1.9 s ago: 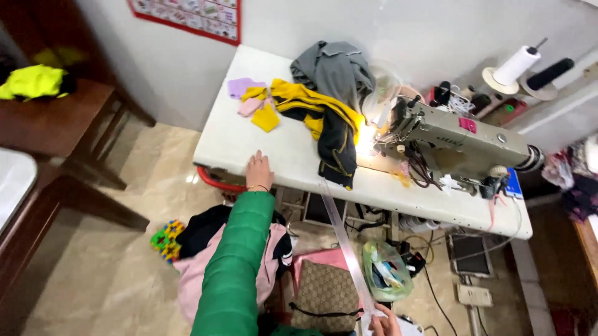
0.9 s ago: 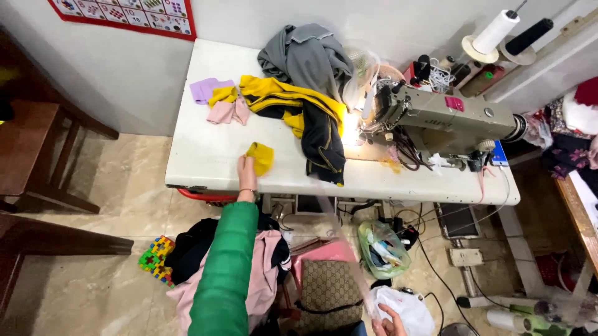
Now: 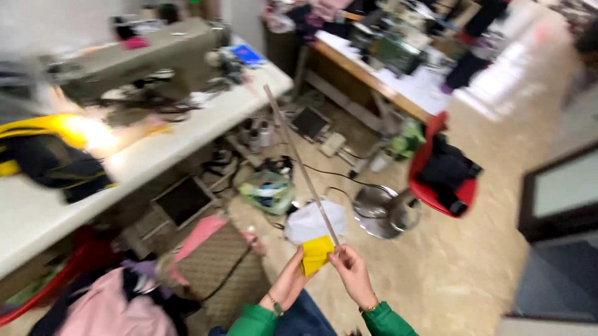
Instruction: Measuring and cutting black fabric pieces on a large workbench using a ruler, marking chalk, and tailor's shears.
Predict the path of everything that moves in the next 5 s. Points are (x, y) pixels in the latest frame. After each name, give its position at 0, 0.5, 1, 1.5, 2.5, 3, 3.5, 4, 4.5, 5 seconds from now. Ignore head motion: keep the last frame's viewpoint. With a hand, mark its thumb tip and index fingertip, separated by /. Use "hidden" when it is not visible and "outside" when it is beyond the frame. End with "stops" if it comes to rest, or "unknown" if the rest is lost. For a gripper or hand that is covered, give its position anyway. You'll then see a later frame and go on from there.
small yellow fabric cuff: (317, 253) (420, 304) (464, 259) (492, 260) outside outside outside (590, 50) (562, 14) outside
long clear plastic ruler: (305, 173) (390, 233) (458, 204) (495, 203) outside outside outside (581, 20) outside outside
left hand: (299, 246)/(318, 241) (411, 282)/(420, 290) (452, 244)/(457, 247) (477, 258)/(478, 259) (583, 210)/(581, 217) outside (597, 115)/(596, 119) (586, 45)/(585, 48) (561, 11)/(556, 15) outside
right hand: (330, 256)/(332, 254) (421, 306)/(420, 311) (467, 268)/(471, 262) (502, 262)/(506, 258) outside outside outside (594, 54)/(593, 54) (569, 9)/(567, 10) outside

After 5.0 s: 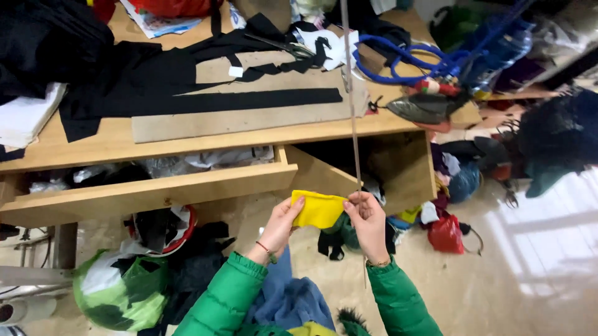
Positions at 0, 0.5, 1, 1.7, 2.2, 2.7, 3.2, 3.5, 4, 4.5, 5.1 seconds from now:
small yellow fabric cuff: (318, 209) (255, 128) (225, 120) stops
long clear plastic ruler: (356, 149) (333, 121) (308, 120) (309, 117) (310, 119) (310, 120) (309, 121) (308, 121) (345, 88) (328, 94) (352, 77)
left hand: (305, 196)/(313, 197) (254, 119)/(249, 129) (204, 125)/(191, 119) (209, 122)/(203, 117) (208, 117)/(203, 119) (208, 120)/(205, 121) (210, 123)/(205, 123) (212, 124)/(204, 124) (245, 114)/(235, 105) (260, 117)/(251, 113) (281, 117)/(266, 103)
right hand: (346, 203)/(350, 197) (358, 130)/(352, 129) (322, 121)/(314, 116) (317, 122)/(310, 117) (316, 123)/(310, 118) (315, 124)/(310, 121) (313, 122)/(307, 118) (313, 123)/(307, 119) (353, 87)/(351, 86) (334, 95)/(330, 95) (356, 68)/(363, 73)

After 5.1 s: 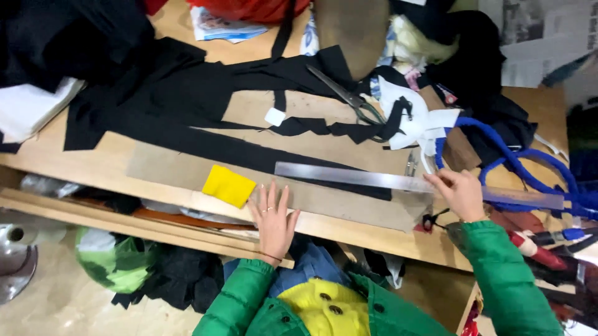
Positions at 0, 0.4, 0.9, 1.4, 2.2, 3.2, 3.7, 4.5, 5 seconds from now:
long clear plastic ruler: (416, 185) (357, 192) (181, 217) (46, 283) (244, 153) (261, 140) stops
white tailor's chalk: (275, 117) (275, 117) (275, 117) (269, 117) (321, 227) (312, 229) (306, 225) (380, 212) (393, 188)
left hand: (297, 208)/(285, 186) (344, 214)/(340, 189) (197, 222)/(209, 218) outside/(10, 273) (285, 155)/(264, 155) (282, 143)/(277, 141) (279, 142)/(276, 141) (320, 167)/(326, 158) (368, 199)/(376, 180)
right hand: (426, 177)/(433, 186) (383, 202)/(374, 195) (298, 135)/(296, 131) (271, 123)/(276, 116) (328, 228)/(326, 230) (317, 232)/(316, 236) (311, 229)/(310, 232) (380, 213)/(380, 212) (393, 191)/(399, 182)

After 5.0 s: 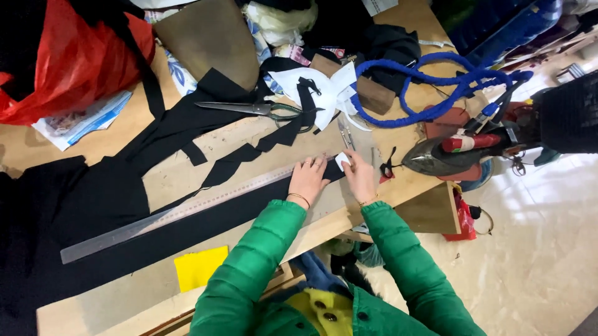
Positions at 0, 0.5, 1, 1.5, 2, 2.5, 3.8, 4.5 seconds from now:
white tailor's chalk: (342, 161) (337, 164) (309, 186) (260, 191) (263, 189) (257, 191) (369, 168) (364, 170)
left hand: (328, 181)/(325, 161) (331, 181)/(326, 162) (296, 199)/(283, 179) (256, 214)/(239, 194) (262, 211)/(250, 189) (254, 212)/(244, 191) (225, 200)/(210, 192) (192, 205)/(184, 208)
right hand: (344, 162)/(344, 152) (339, 166)/(336, 158) (313, 187)/(312, 175) (263, 192)/(261, 180) (264, 190)/(263, 179) (258, 192)/(256, 181) (373, 167)/(376, 160) (367, 169)/(369, 161)

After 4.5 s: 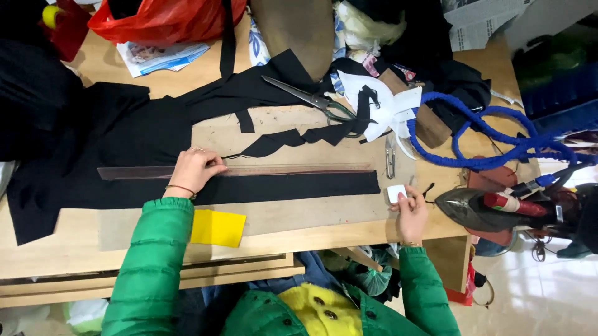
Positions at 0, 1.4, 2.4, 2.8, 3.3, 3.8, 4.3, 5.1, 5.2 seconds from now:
long clear plastic ruler: (234, 171) (104, 180) (107, 182) (108, 182) (103, 180) (97, 181) (90, 182) (158, 149) (179, 140)
white tailor's chalk: (396, 193) (274, 204) (168, 188) (168, 187) (251, 182) (274, 181) (275, 179) (381, 202) (384, 200)
left hand: (226, 168)/(219, 167) (116, 182)/(89, 180) (127, 182)/(100, 178) (126, 182)/(101, 178) (124, 181)/(97, 177) (120, 182)/(93, 178) (118, 184)/(88, 181) (156, 152)/(140, 153) (179, 144)/(164, 142)
right hand: (400, 193)/(405, 186) (286, 207)/(287, 206) (183, 193)/(186, 179) (180, 194)/(183, 180) (266, 186)/(273, 172) (286, 184)/(290, 172) (285, 185)/(286, 174) (385, 203)/(393, 195) (389, 200)/(396, 192)

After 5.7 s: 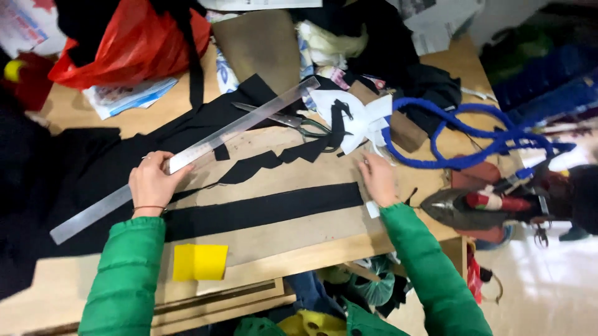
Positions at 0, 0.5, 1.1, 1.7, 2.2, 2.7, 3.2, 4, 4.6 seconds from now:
long clear plastic ruler: (185, 158) (127, 256) (138, 211) (202, 133) stops
large tailor's shears: (288, 119) (286, 118) (380, 57) (377, 275) (387, 261) (388, 261) (377, 248) (378, 243) (377, 240)
left hand: (193, 166)/(172, 160) (134, 279)/(114, 282) (143, 218)/(127, 210) (196, 151)/(186, 134) (337, 243)/(335, 221) (364, 241)/(356, 210) (362, 237)/(355, 208) (362, 236)/(355, 207) (351, 248)/(348, 230)
right hand: (358, 161)/(360, 152) (291, 127)/(294, 117) (389, 44)/(396, 42) (385, 274)/(371, 254) (410, 268)/(376, 291) (392, 272)/(379, 250) (372, 260)/(372, 240) (368, 237)/(372, 230) (379, 256)/(372, 234)

